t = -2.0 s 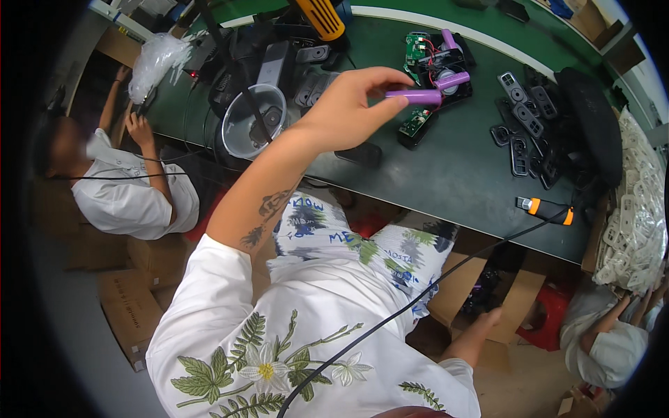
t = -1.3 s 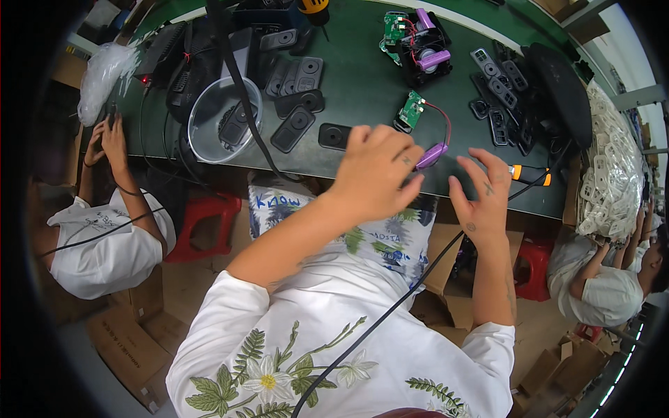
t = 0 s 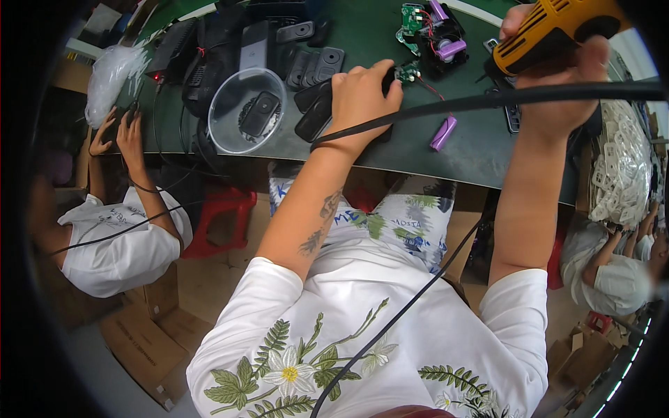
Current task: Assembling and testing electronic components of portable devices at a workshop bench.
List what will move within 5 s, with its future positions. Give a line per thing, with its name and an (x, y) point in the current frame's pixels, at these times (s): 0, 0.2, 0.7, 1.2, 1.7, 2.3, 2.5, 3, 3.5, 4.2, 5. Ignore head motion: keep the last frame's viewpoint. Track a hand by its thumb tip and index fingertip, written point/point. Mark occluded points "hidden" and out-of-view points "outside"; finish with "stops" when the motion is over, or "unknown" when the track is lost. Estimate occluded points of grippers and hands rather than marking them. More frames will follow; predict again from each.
yellow electric screwdriver: (551, 31) (545, 42) (492, 26) (481, 25) (479, 29) (489, 18) (495, 10) (484, 15) (481, 21) (473, 23) (509, 39)
left hand: (398, 83)/(391, 69) (393, 83)/(388, 66) (394, 84)/(387, 74) (393, 84)/(382, 70) (390, 83)/(382, 71) (388, 85)/(383, 75) (388, 85)/(381, 74) (389, 84)/(383, 72) (388, 87)/(384, 74) (389, 86)/(379, 70) (407, 75)/(410, 67)
right hand: (611, 37)/outside (614, 43)/outside outside outside outside outside (511, 9)/outside outside outside outside outside

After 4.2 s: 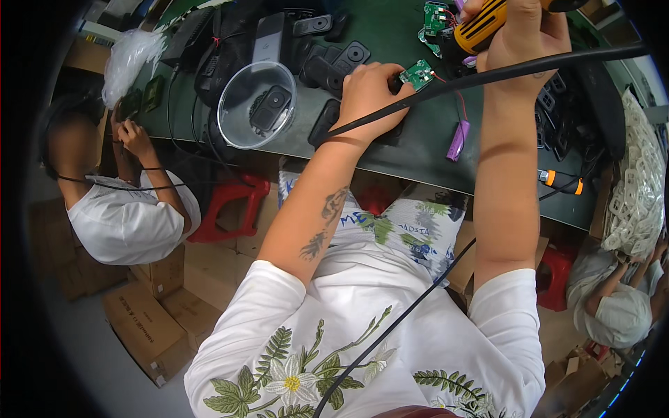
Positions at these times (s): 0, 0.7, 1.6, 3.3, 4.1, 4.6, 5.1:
small green circuit board: (417, 75) (429, 63) (413, 64) (390, 72) (398, 83) (406, 95) (404, 100)
black plastic control panel: (397, 82) hidden (407, 67) (470, 105) stops
yellow electric screwdriver: (493, 19) (534, 38) (508, 45) (470, 31) hidden hidden hidden
left hand: (407, 86)/(398, 68) (426, 76)/(430, 67) (414, 78)/(410, 54) (408, 82)/(400, 64) (406, 90)/(413, 68) (411, 105)/(415, 85) (402, 106)/(412, 79)
right hand: outside outside (468, 51)/(470, 31) (457, 70)/(462, 69) (469, 84)/(465, 61) (438, 101)/(437, 90) (488, 85)/(480, 73)

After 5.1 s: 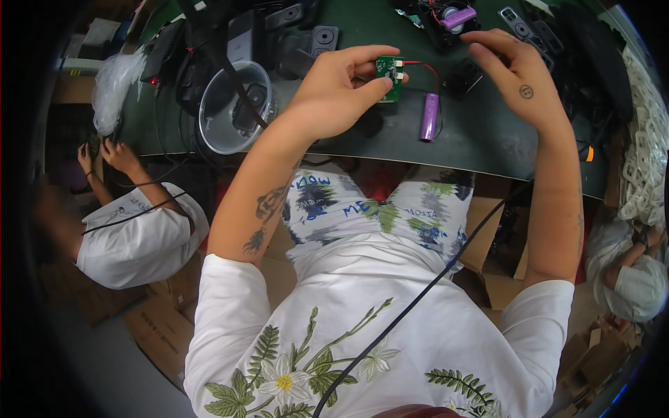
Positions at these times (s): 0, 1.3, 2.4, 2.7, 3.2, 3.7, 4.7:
small green circuit board: (389, 78) (378, 78) (348, 76) (350, 83) (355, 87) (366, 93) (397, 120)
left hand: (387, 84)/(395, 54) (378, 78)/(386, 54) (345, 72)/(349, 42) (347, 78)/(349, 48) (351, 81)/(354, 51) (363, 87)/(364, 56) (391, 119)/(398, 88)
right hand: (477, 50)/(468, 39) (456, 106)/(454, 96) (485, 230)/(495, 228) (473, 232)/(476, 232) (452, 229)/(457, 232) (554, 218)/(555, 215) (451, 133)/(477, 85)

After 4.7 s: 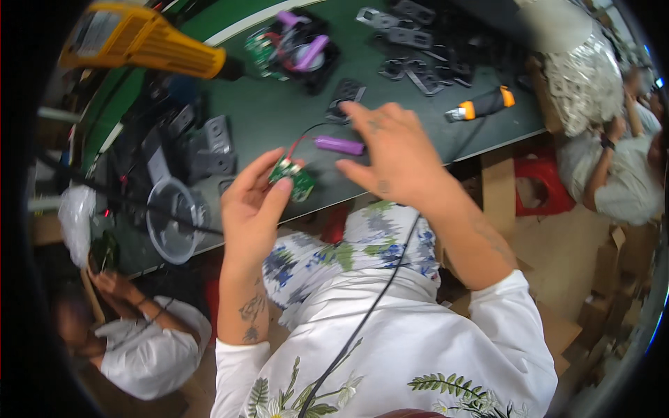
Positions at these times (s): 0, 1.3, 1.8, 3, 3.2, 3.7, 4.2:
purple cylindrical battery: (340, 145) (517, 136) (530, 143) (550, 153) (553, 154) (517, 202) (500, 213)
small green circuit board: (293, 180) (408, 179) (411, 180) (475, 175) (485, 174) (467, 192) (458, 200)
left hand: (286, 183)/(282, 151) (406, 179)/(411, 150) (408, 176)/(412, 153) (350, 175)/(351, 151) (350, 175)/(351, 151) (349, 175)/(350, 150) (343, 171)/(342, 148)
right hand: (349, 164)/(351, 107) (516, 146)/(534, 118) (521, 151)/(549, 129) unknown

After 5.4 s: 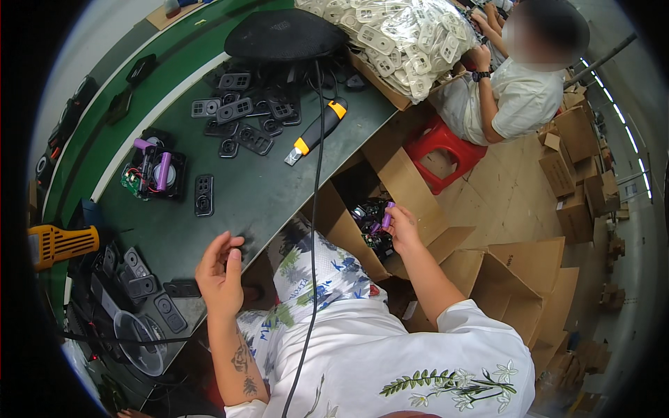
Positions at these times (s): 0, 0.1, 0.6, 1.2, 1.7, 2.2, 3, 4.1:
purple cylindrical battery: (388, 216) (388, 217) (411, 183) (420, 173) (422, 175) (425, 170) (423, 165) (448, 139)
small green circuit board: hidden hidden hidden (387, 190) (384, 191) (384, 185) (392, 177) (394, 165)
left hand: (235, 253)/(227, 232) (235, 253)/(226, 233) (234, 250)/(224, 230) (232, 250)/(223, 229) (231, 253)/(223, 232) (232, 251)/(224, 232) (233, 251)/(225, 230) (250, 246)/(243, 227)
right hand: (387, 207)/(387, 204) (388, 208)/(387, 205) (413, 181)/(426, 164) (425, 170)/(430, 159) (425, 172)/(441, 160) (432, 167)/(437, 161) (428, 165)/(434, 152) (455, 143)/(441, 134)

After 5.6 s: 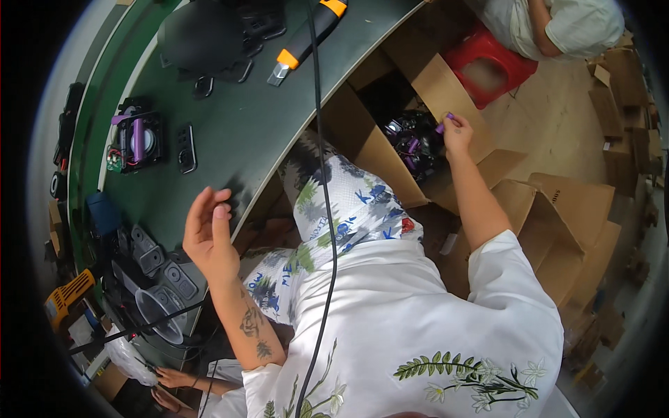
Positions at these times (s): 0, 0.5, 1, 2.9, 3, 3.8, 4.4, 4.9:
purple cylindrical battery: (444, 122) (436, 130) (441, 121) (489, 47) (489, 48) (469, 61) (448, 85) (436, 115)
small green circuit board: hidden hidden hidden (441, 58) (439, 60) (419, 76) (409, 104) hidden
left hand: (218, 207)/(208, 186) (217, 209)/(205, 188) (228, 208)/(216, 188) (224, 202)/(214, 182) (224, 202)/(214, 182) (227, 203)/(216, 183) (228, 208)/(217, 188) (242, 204)/(228, 183)
right hand: (444, 116)/(448, 114) (436, 125)/(441, 122) (441, 114)/(446, 112) (500, 48)/(495, 41) (500, 48)/(494, 42) (480, 59)/(471, 53) (455, 83)/(448, 80) (444, 108)/(438, 107)

